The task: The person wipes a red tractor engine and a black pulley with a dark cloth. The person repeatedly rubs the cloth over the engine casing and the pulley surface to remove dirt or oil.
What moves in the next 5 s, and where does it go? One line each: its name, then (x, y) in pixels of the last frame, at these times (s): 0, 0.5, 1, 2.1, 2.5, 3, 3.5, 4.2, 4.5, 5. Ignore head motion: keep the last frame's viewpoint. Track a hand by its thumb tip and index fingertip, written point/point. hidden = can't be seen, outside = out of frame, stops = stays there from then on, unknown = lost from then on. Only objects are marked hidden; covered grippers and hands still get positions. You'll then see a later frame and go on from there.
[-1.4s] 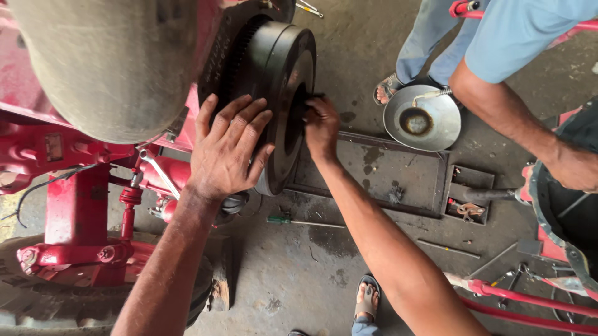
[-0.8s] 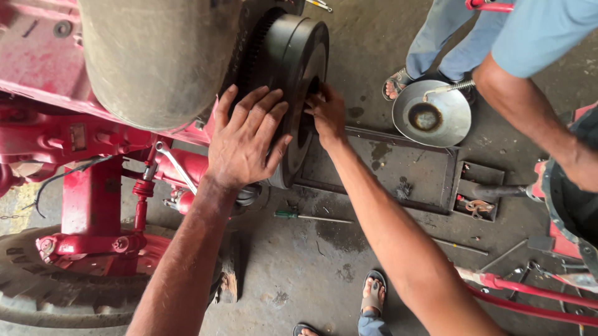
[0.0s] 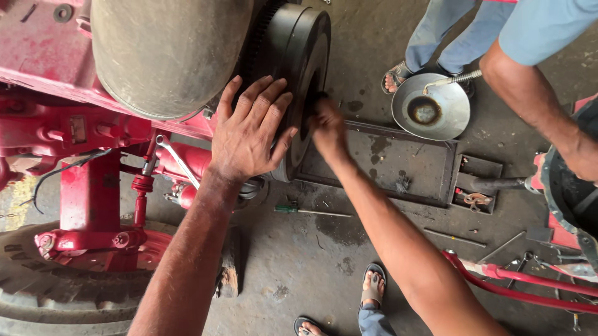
dark cloth: (314, 105) (313, 112) (312, 134) (315, 86) (318, 94) (313, 128) (306, 133) (304, 127) (315, 75) (308, 105)
left hand: (294, 128)/(287, 91) (296, 130)/(288, 92) (295, 129)/(287, 91) (296, 130)/(286, 94) (298, 130)/(288, 89) (301, 132)/(290, 88) (306, 138)/(291, 90) (298, 150)/(295, 114) (296, 155)/(298, 125) (290, 159)/(293, 132)
right hand: (315, 121)/(313, 118) (312, 113)/(309, 100) (310, 122)/(310, 124) (304, 104)/(308, 94) (326, 103)/(324, 97) (306, 108)/(295, 106) (299, 107)/(290, 112) (307, 135)/(305, 122) (304, 101)/(304, 87) (298, 128)/(296, 122)

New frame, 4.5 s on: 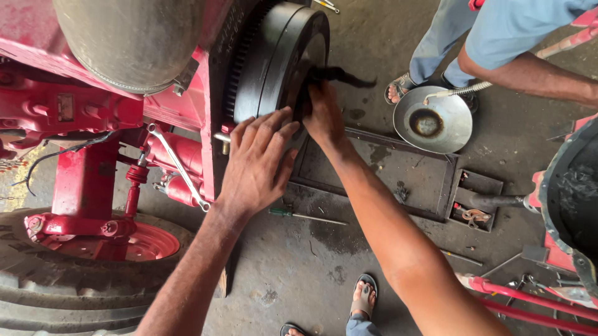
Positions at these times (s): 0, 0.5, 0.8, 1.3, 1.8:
dark cloth: (320, 78) (312, 108) (324, 94) (305, 182) (258, 280)
left hand: (292, 153)/(296, 123) (286, 157)/(291, 130) (260, 167)/(261, 141) (249, 230)/(249, 209) outside
right hand: (308, 103)/(308, 89) (301, 129)/(298, 123) (321, 111)/(318, 105) (312, 184)/(314, 175) (270, 289)/(257, 284)

